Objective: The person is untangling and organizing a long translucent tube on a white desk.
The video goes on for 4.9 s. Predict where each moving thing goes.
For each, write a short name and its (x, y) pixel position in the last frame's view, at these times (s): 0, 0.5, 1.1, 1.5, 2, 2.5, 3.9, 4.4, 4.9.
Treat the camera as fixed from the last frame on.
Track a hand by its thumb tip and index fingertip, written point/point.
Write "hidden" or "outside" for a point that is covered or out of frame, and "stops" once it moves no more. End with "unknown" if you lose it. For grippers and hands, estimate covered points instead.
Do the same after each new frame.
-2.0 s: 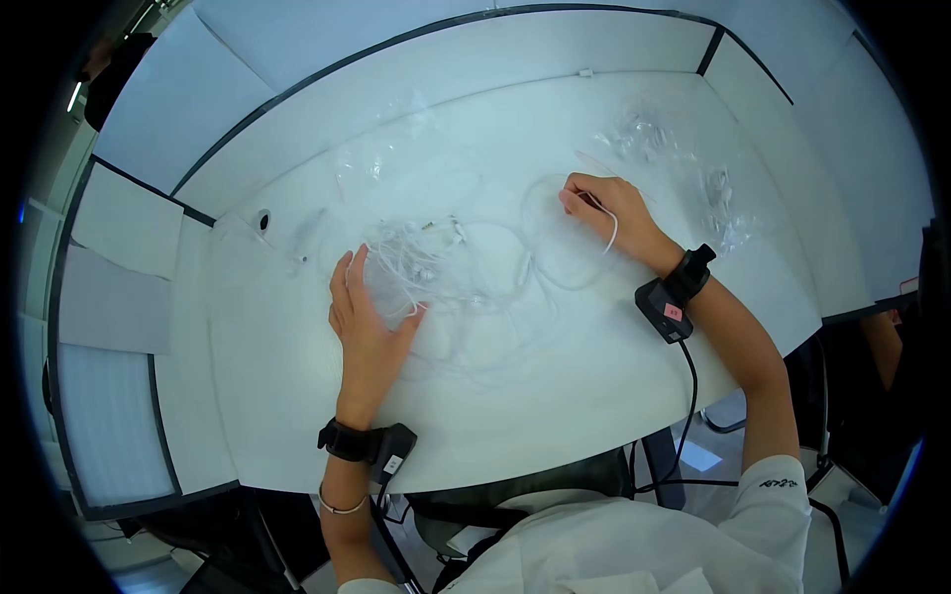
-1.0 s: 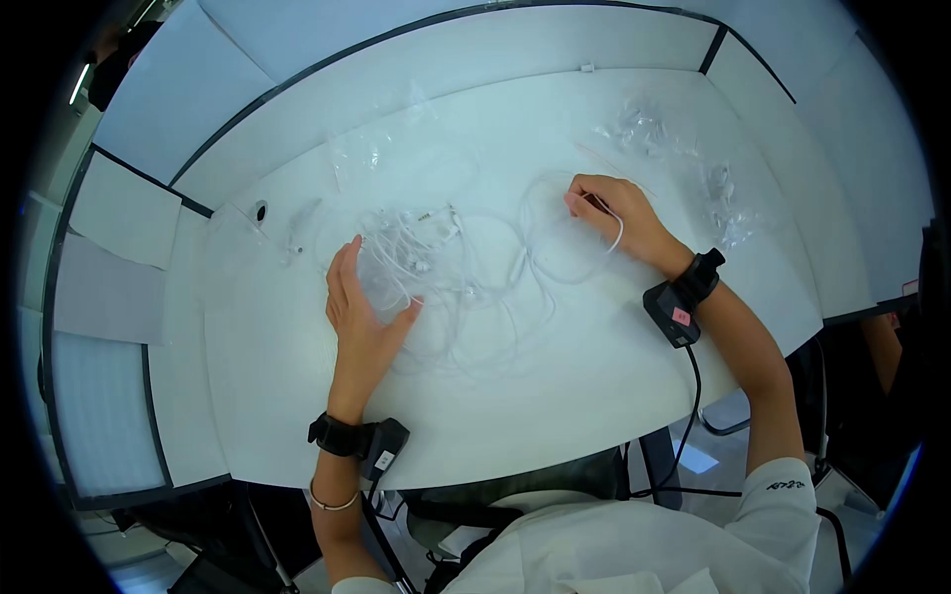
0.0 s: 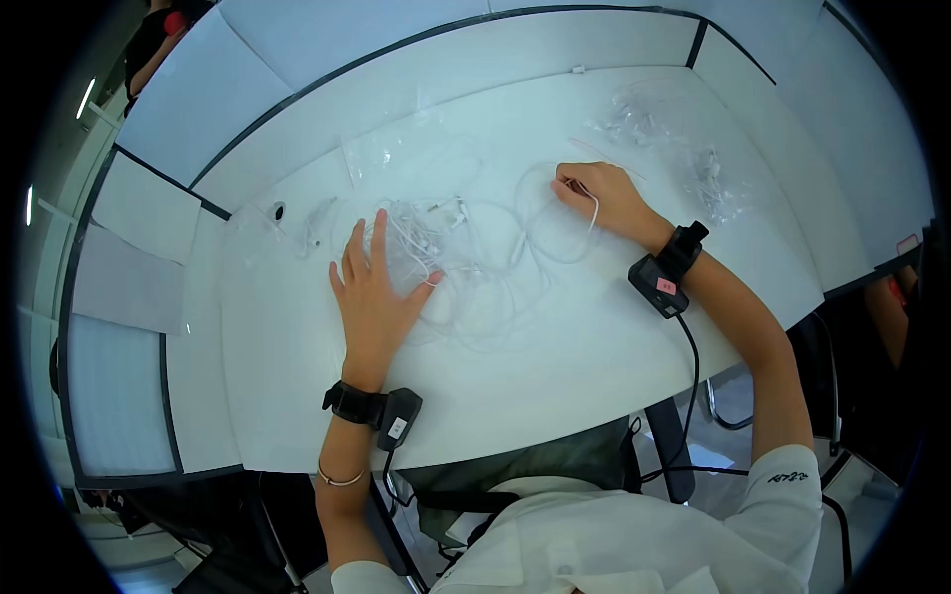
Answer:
single white cable: (596, 212) (598, 209) (602, 214) (602, 212) (621, 198) (665, 163) (682, 142) (705, 139) (724, 132)
tangled bundle of white cables: (421, 248) (419, 245) (417, 242) (419, 236) (418, 233) (408, 250) (402, 253) (385, 262) (317, 259)
left hand: (432, 276)/(378, 215) (432, 275)/(379, 219) (424, 278)/(371, 224) (422, 281)/(371, 226) (419, 277)/(392, 219) (380, 270)/(381, 236) (368, 268)/(356, 214) (336, 261)/(352, 244) (247, 284)/(258, 276)
right hand: (558, 188)/(569, 192) (559, 185)/(571, 191) (559, 187)/(572, 193) (560, 187)/(573, 192) (578, 147)/(586, 174) (647, 104)/(647, 130) (669, 97)/(660, 111) (709, 89)/(710, 109) (740, 94)/(737, 110)

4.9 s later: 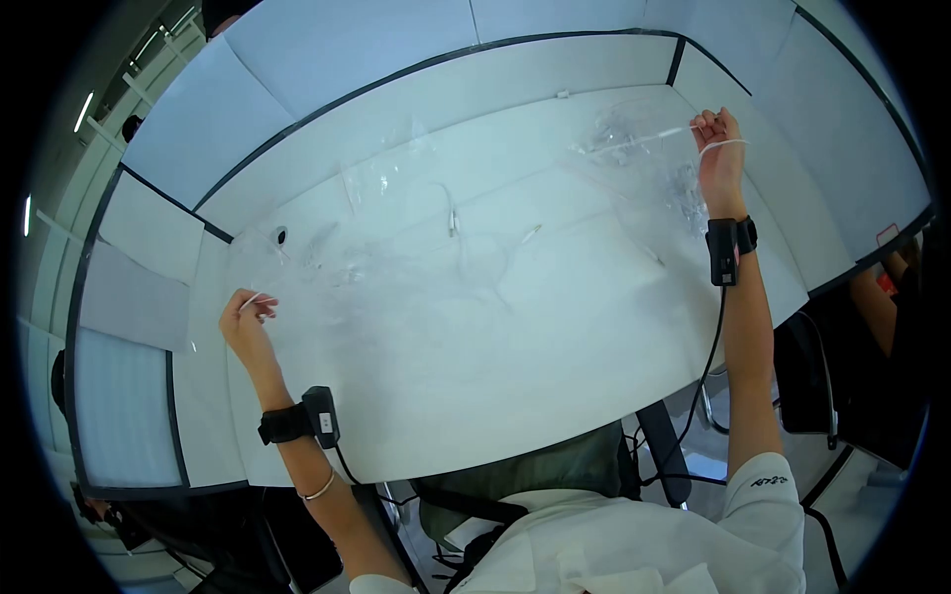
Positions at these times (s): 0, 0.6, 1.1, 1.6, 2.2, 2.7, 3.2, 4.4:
single white cable: (707, 147) (692, 130) (798, 82) (777, 113) (648, 125) (745, 136) (714, 107) (688, 153)
tangled bundle of white cables: (319, 282) (398, 291) (330, 278) (287, 267) (286, 267) (303, 296) (332, 312) (332, 312)
left hand: (252, 306)/(262, 299) (396, 309)/(392, 241) (313, 294)/(317, 256) (269, 278)/(273, 252) (274, 275)/(276, 238) (294, 299)/(286, 273) (436, 314)/(392, 212) (214, 321)/(220, 355)
right hand: (722, 108)/(720, 124) (689, 73)/(690, 96) (811, 20)/(805, 23) (789, 66)/(781, 66) (629, 84)/(626, 101) (751, 93)/(744, 102) outside (697, 134)/(697, 158)

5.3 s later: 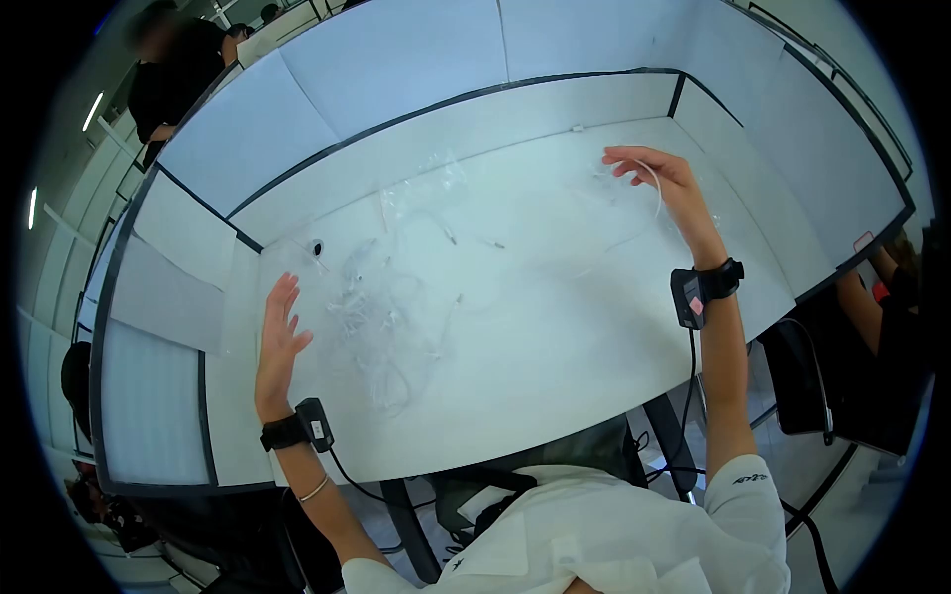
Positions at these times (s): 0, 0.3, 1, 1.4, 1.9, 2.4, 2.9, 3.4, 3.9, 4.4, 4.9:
single white cable: (655, 184) (633, 170) (616, 224) (610, 252) (609, 258) (608, 265) stops
left hand: (312, 332)/(288, 275) (423, 305)/(419, 267) (511, 293)/(511, 266) (508, 295)/(513, 275) (506, 295)/(513, 276) (505, 301)/(514, 281) stops
right hand: (639, 163)/(613, 154) (616, 155)/(591, 156) (583, 196)/(561, 198) (575, 230)/(555, 232) (574, 233)/(555, 236) (573, 237)/(555, 242) (569, 242)/(554, 243) (574, 254)/(554, 245) (575, 251)/(555, 245) (574, 246)/(557, 245) (570, 239)/(555, 245)

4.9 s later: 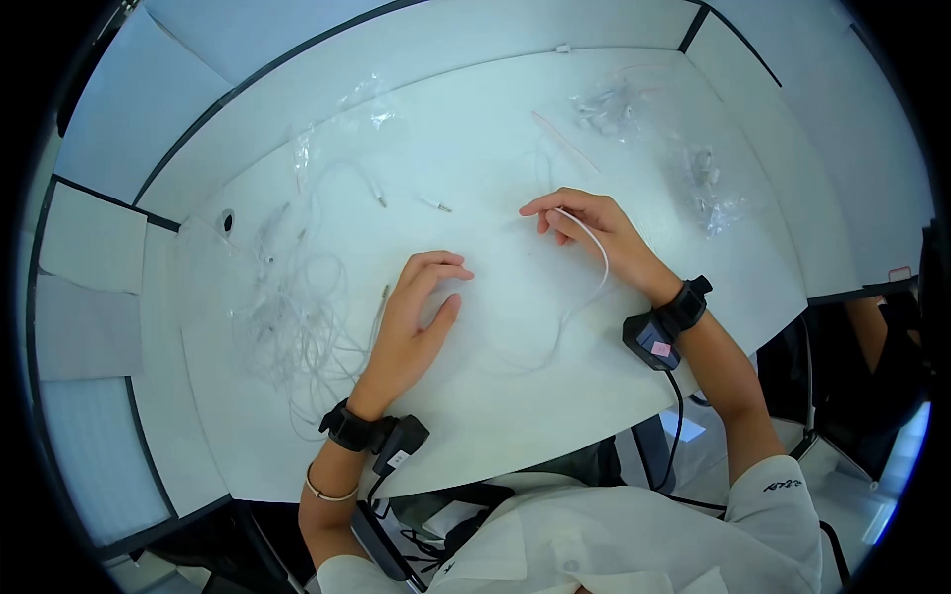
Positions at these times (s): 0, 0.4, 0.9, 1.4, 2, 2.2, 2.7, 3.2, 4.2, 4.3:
single white cable: (606, 263) (627, 225) (629, 255) (552, 202) (554, 178) (547, 174) (478, 237) (473, 265) (422, 229) (394, 270)
left hand: (455, 303)/(469, 281) (473, 322)/(486, 294) (466, 315)/(465, 322) (367, 264)/(385, 307) (374, 254)/(391, 296) (376, 254)/(393, 296) (382, 260)/(404, 294) (376, 256)/(391, 295) (424, 279)/(411, 261) (414, 284)/(389, 246)
right hand: (551, 213)/(528, 218) (582, 177)/(541, 197) (585, 176)/(542, 198) (578, 188)/(563, 184) (587, 176)/(568, 209) (579, 177)/(566, 211) (586, 169)/(559, 165) (579, 235)/(563, 209) (470, 272)/(451, 261) (452, 283)/(433, 270)

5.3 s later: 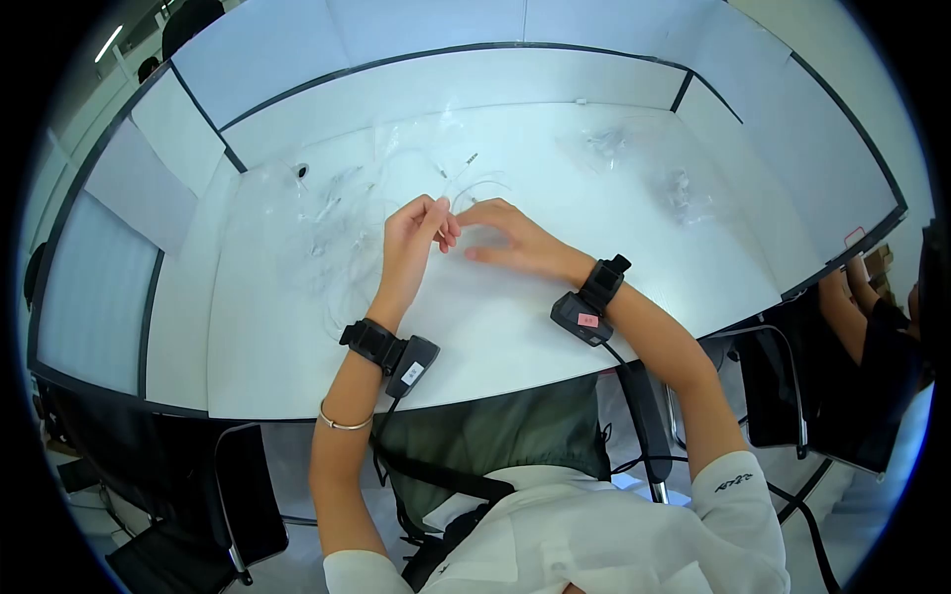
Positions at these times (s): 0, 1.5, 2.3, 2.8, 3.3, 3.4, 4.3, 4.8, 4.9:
single white cable: (467, 193) (467, 222) (463, 218) (460, 224) (459, 218) (457, 220) (449, 233) (457, 232) (458, 231)
left hand: (440, 199)/(443, 230) (460, 209)/(468, 209) (481, 227)/(479, 223) (444, 203)/(448, 213) (445, 202)/(461, 209) (442, 201)/(457, 212) (430, 197)/(439, 218) (443, 202)/(450, 228) (441, 198)/(449, 226)
right hand: (471, 257)/(455, 232) (480, 239)/(480, 246) (481, 241)/(480, 252) (479, 232)/(487, 251) (480, 228)/(489, 252) (477, 233)/(487, 256) (476, 252)/(479, 247) (474, 248)/(475, 243) (475, 242)/(477, 239)

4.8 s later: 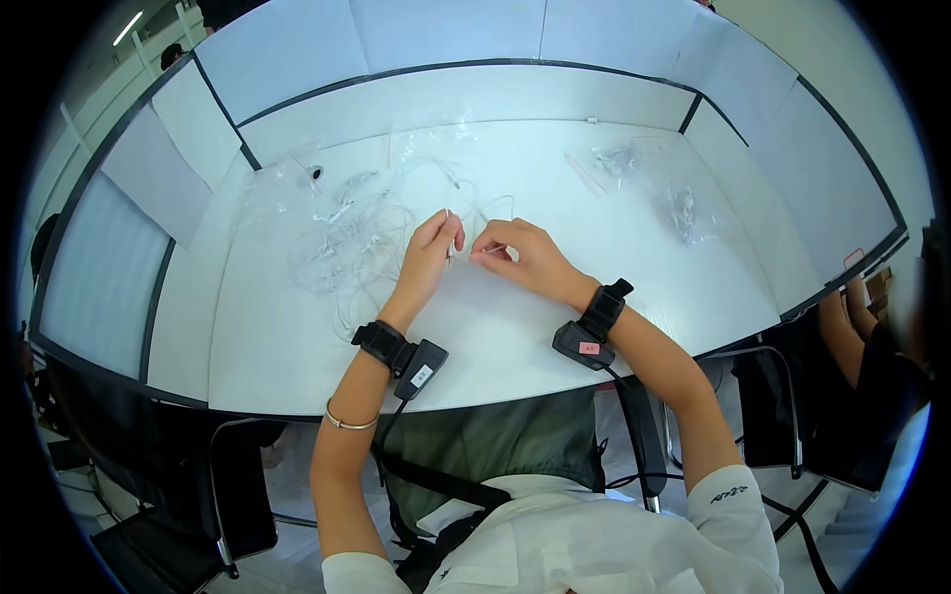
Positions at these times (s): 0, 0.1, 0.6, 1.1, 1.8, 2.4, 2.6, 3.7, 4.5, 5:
single white cable: (464, 242) (465, 241) (452, 249) (454, 250) (474, 245) (487, 238) (485, 230) (485, 223) (494, 221) (456, 230)
left hand: (453, 213)/(457, 238) (451, 210)/(456, 237) (426, 199)/(441, 217) (429, 201)/(441, 215) (473, 230)/(479, 252) (478, 227)/(465, 268) (472, 222)/(453, 261) (464, 215)/(470, 234) (484, 222)/(493, 260) (442, 204)/(446, 239)
right hand: (479, 259)/(481, 254) (481, 253)/(483, 250) (481, 275)/(488, 275) (478, 275)/(481, 273) (482, 251)/(486, 247) (484, 244)/(483, 219) (490, 235)/(482, 209) (491, 226)/(476, 235) (507, 202)/(492, 214) (480, 249)/(471, 257)

